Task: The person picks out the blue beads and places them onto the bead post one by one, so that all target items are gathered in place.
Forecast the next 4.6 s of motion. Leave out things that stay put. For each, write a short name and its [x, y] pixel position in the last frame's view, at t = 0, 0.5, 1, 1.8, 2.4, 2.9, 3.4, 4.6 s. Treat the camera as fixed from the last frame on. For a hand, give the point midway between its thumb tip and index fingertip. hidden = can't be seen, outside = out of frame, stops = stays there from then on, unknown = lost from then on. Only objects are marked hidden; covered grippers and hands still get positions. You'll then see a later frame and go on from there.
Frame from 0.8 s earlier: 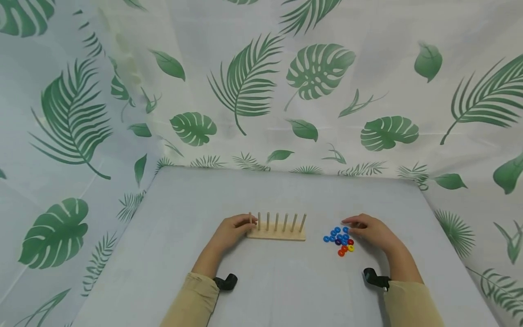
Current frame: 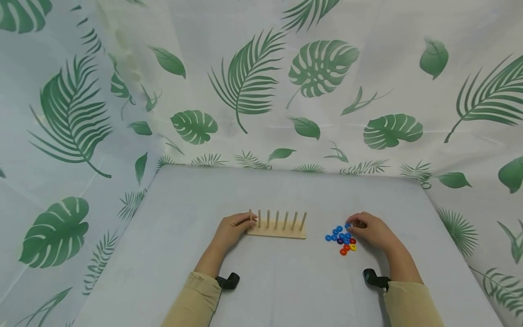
blue bead: [348, 225] [346, 210] [324, 204] [305, 213] [302, 225] stops
right hand: [355, 225] [352, 211] [332, 204] [312, 214] [309, 226] [310, 229] [310, 227] [334, 235]

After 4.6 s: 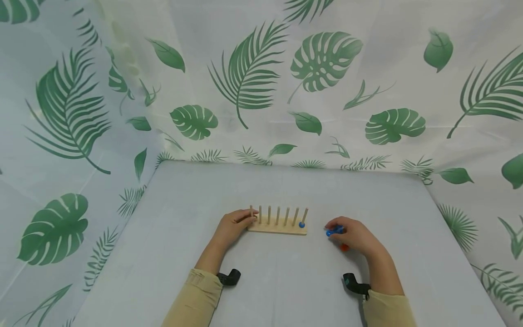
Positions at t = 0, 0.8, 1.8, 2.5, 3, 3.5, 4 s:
blue bead: [329, 233] [329, 232] [325, 216] [310, 206] [306, 208] [303, 215] [301, 220]
right hand: [336, 231] [336, 232] [331, 217] [318, 207] [313, 208] [311, 216] [310, 219]

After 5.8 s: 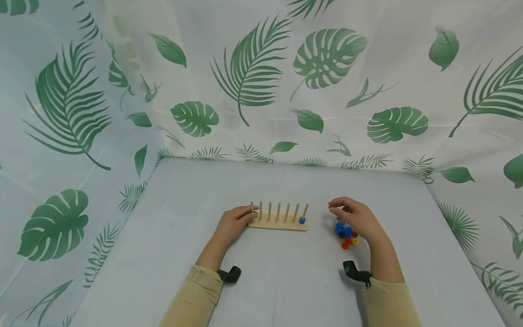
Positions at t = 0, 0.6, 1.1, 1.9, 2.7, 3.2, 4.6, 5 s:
blue bead: [341, 223] [341, 223] [341, 223] [340, 219] [342, 214] [334, 203] [307, 205] [305, 210]
right hand: [337, 207] [353, 214] [350, 220] [348, 219] [350, 214] [340, 203] [314, 205] [312, 212]

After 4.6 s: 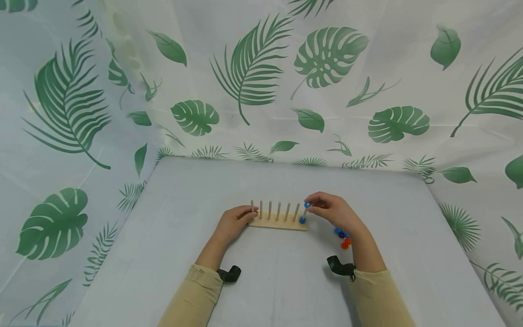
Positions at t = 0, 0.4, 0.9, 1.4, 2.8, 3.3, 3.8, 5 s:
blue bead: [307, 204] [305, 210] [303, 217] stops
right hand: [314, 205] [313, 212] [310, 217] [311, 218] [362, 220] [357, 225] stops

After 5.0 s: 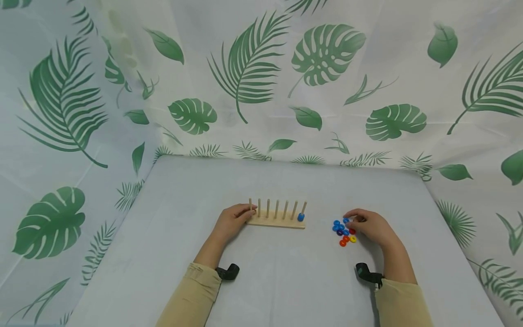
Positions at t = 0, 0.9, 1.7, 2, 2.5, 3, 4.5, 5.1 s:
blue bead: [346, 221] [348, 218] [329, 202] [320, 200] [308, 200] [304, 204] [302, 214] [302, 213]
right hand: [352, 220] [354, 218] [335, 203] [326, 201] [316, 201] [312, 205] [314, 212] [342, 207]

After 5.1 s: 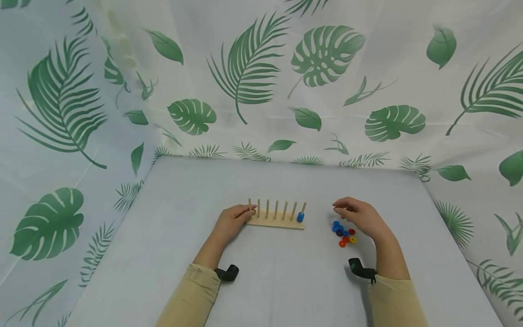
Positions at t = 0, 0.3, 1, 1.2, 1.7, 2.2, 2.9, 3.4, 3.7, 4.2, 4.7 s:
blue bead: [336, 223] [336, 223] [335, 221] [334, 220] [335, 216] [336, 216] [337, 211] [326, 201] [316, 201] [306, 201] [302, 209]
right hand: [342, 208] [346, 214] [344, 219] [343, 218] [343, 215] [343, 215] [344, 212] [333, 202] [323, 201] [314, 202] [309, 209]

